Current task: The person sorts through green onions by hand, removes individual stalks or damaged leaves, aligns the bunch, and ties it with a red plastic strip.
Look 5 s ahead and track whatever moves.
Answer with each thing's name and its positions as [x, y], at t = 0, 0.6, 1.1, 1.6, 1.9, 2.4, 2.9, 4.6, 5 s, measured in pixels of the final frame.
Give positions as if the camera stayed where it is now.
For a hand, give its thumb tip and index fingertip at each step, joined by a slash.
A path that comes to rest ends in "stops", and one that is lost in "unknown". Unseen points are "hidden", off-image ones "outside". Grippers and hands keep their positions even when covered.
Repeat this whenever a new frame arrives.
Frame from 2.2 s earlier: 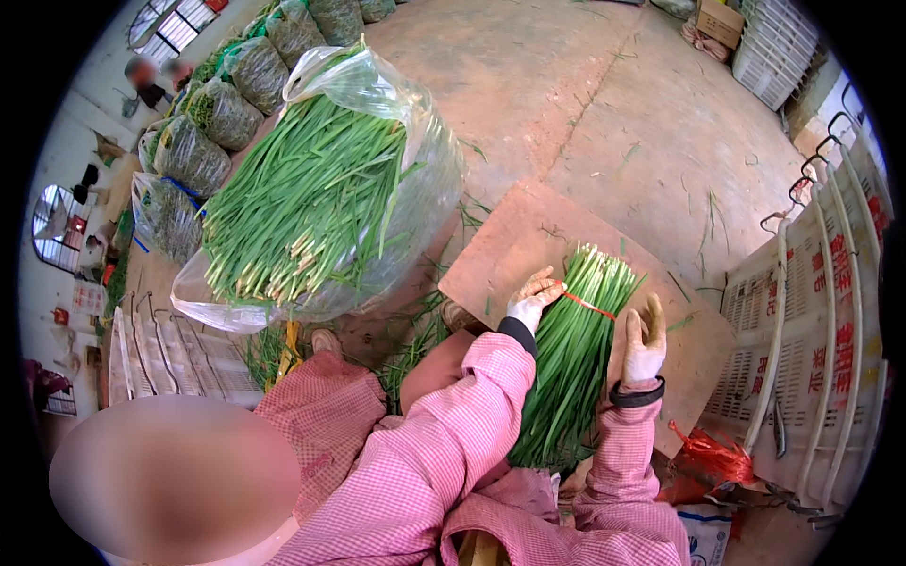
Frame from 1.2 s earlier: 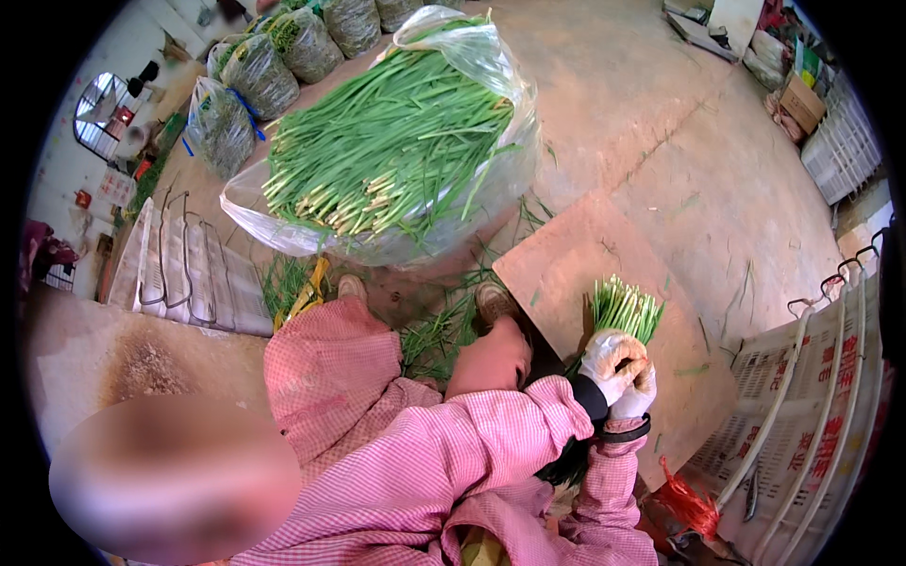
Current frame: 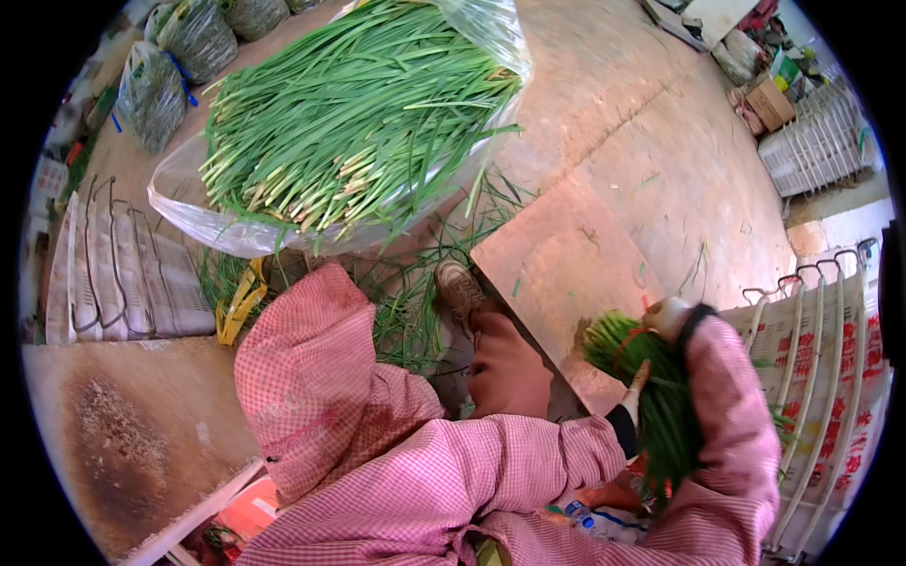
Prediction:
bundle of green onions tied with red strip: [654, 382] [643, 324] [617, 307] [620, 310] [618, 309] [610, 307] [612, 307] [643, 302] [625, 307]
left hand: [656, 365]/[681, 381] [663, 362]/[672, 371] [562, 327]/[585, 263] [553, 311]/[557, 282] [551, 319]/[556, 284] [550, 326]/[569, 271] [548, 325]/[569, 270] [618, 356]/[621, 314] [606, 318]/[614, 304]
right hand: [646, 321]/[652, 323] [620, 283]/[619, 280] [588, 323]/[576, 320] [603, 276]/[587, 292] [603, 240]/[589, 240] [663, 322]/[658, 322] [666, 336]/[660, 337] [604, 350]/[605, 331] [645, 383]/[650, 358]

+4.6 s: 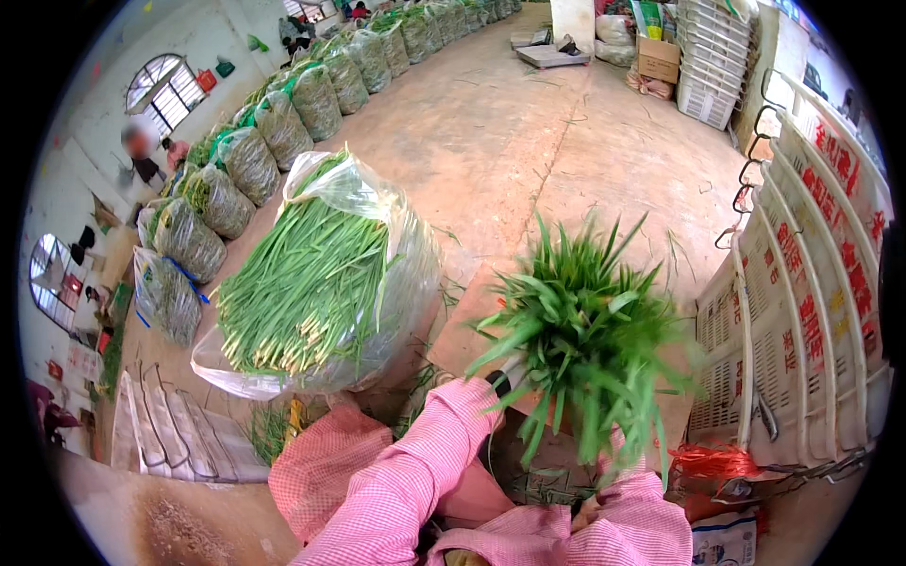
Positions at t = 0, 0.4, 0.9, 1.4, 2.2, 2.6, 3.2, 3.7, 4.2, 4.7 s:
bundle of green onions tied with red strip: [573, 325] [502, 342] [362, 396] [346, 424] [369, 455] [369, 454] [372, 447] [312, 472] [376, 512] [374, 523]
left hand: [561, 383]/[563, 346] [481, 357]/[499, 344] [357, 421]/[354, 392] [347, 452]/[341, 427] [385, 498]/[376, 468] [389, 497]/[381, 467] [369, 479]/[374, 456] [278, 444]/[299, 435] [361, 531]/[371, 470] [376, 531]/[342, 466]
right hand: [559, 384]/[558, 368] [559, 393]/[560, 370] [452, 403]/[446, 408] [406, 460]/[392, 427] [361, 434]/[334, 407] [355, 412]/[344, 406] [395, 366]/[373, 331] [315, 484]/[271, 439] [337, 391]/[344, 362] [331, 368]/[319, 347]

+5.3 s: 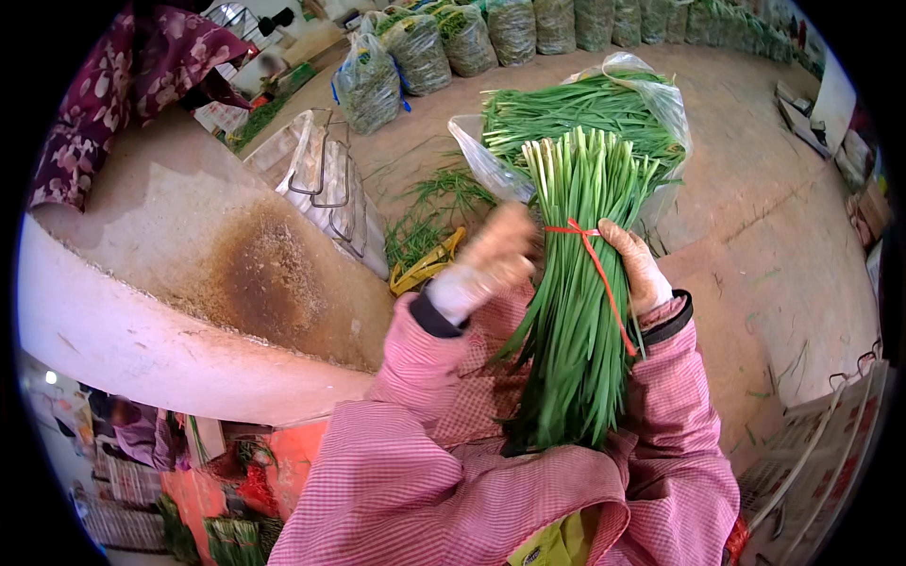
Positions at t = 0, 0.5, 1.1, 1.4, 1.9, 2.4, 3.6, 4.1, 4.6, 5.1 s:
bundle of green onions tied with red strip: [580, 283] [537, 275] [479, 235] [419, 266] [459, 310] [453, 319] [710, 518] outside outside outside
left hand: [528, 266]/[502, 199] [520, 271]/[532, 249] [487, 246]/[456, 189] [427, 285]/[392, 218] [471, 335]/[440, 276] [467, 301]/[449, 275] [698, 517]/[729, 501] [659, 495]/[670, 491] [667, 471]/[677, 460] [661, 442]/[672, 431]
right hand: [599, 229]/[585, 224] [643, 269]/[641, 257] [618, 270]/[632, 220] [468, 280]/[480, 279] [471, 306]/[466, 322] [454, 353]/[465, 359] [671, 506]/[692, 502] outside outside [529, 552]/[529, 551]

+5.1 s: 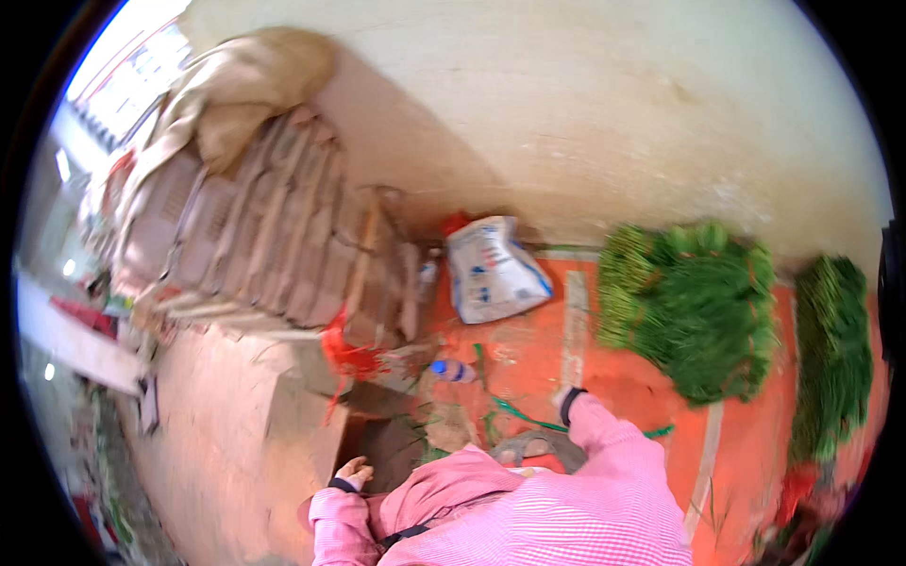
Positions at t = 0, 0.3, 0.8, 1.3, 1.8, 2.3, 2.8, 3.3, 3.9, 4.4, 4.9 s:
red plastic strip: hidden hidden hidden [347, 405] [316, 416] [290, 499] [279, 511] [268, 524] hidden hidden hidden
left hand: [371, 468]/[363, 457] [387, 468]/[377, 457] [390, 485]/[378, 475] [386, 498]/[373, 490] [338, 556]/[321, 552] outside outside outside outside outside outside
right hand: [558, 407]/[559, 403] [510, 406]/[508, 404] [356, 353]/[353, 350] [351, 399]/[346, 394] [310, 453]/[310, 448] [281, 495]/[268, 488] outside [182, 532]/[179, 526] outside outside outside

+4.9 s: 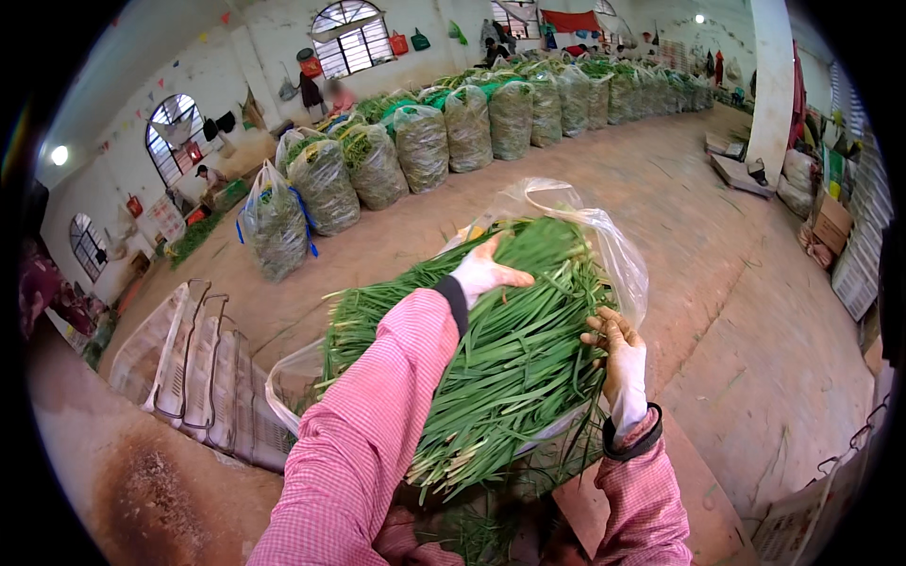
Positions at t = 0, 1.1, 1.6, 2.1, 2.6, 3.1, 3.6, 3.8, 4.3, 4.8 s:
loose handful of green onions: [517, 258] [474, 275] [461, 268] [434, 291] [426, 294] [428, 306] [403, 337] [396, 344] [315, 283] [498, 557]
left hand: [526, 278]/[496, 238] [470, 302]/[447, 272] [455, 302]/[415, 279] [453, 332]/[455, 293] [425, 328]/[439, 304] [409, 372]/[443, 339] [381, 316]/[406, 307] [368, 325]/[389, 320] [335, 360]/[324, 319] [332, 407]/[340, 338]
right hand: [613, 318]/[603, 311] [625, 236]/[616, 224] [542, 258]/[551, 235] [418, 312]/[446, 241] [447, 282]/[449, 261] [459, 292]/[461, 273] [400, 357]/[398, 283] [388, 355]/[385, 332] [345, 147]/[362, 141] [524, 480]/[534, 461]

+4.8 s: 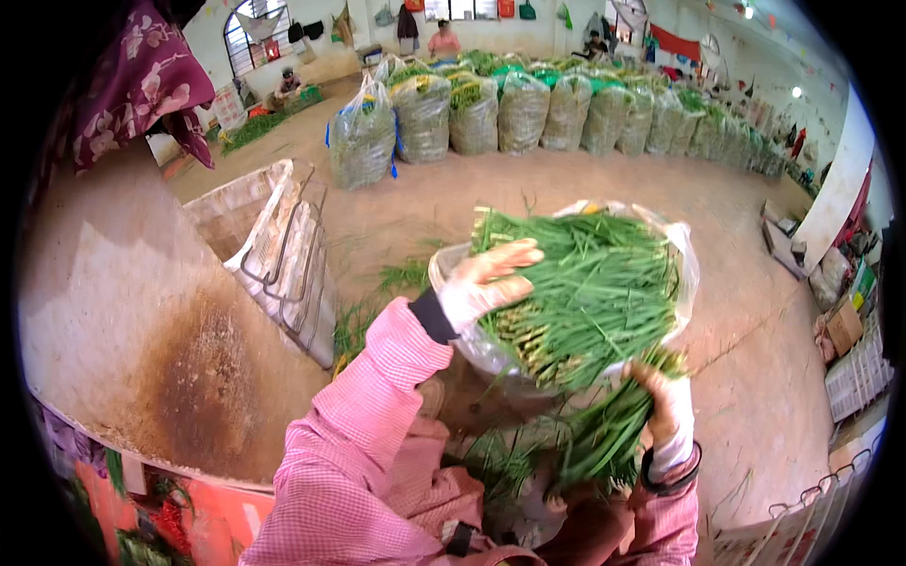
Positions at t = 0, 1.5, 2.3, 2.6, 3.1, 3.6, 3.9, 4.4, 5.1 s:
loose handful of green onions: [616, 417] [410, 481] [379, 480] [375, 464] [353, 473] [356, 473] [348, 474] [358, 481] [357, 467]
left hand: [524, 290]/[533, 244] [384, 546]/[408, 533] [323, 483]/[353, 448] [320, 440]/[362, 429] [293, 477]/[325, 456] [300, 476]/[329, 453] [291, 461]/[321, 443] [304, 463]/[334, 449] [297, 477]/[315, 466]
right hand: [640, 363]/[640, 356] [497, 480]/[513, 454] [487, 481]/[517, 459] [466, 500]/[460, 468] [479, 495]/[489, 475] [410, 500]/[394, 481] [483, 493]/[484, 493] [428, 477]/[437, 427] [488, 460]/[484, 452]

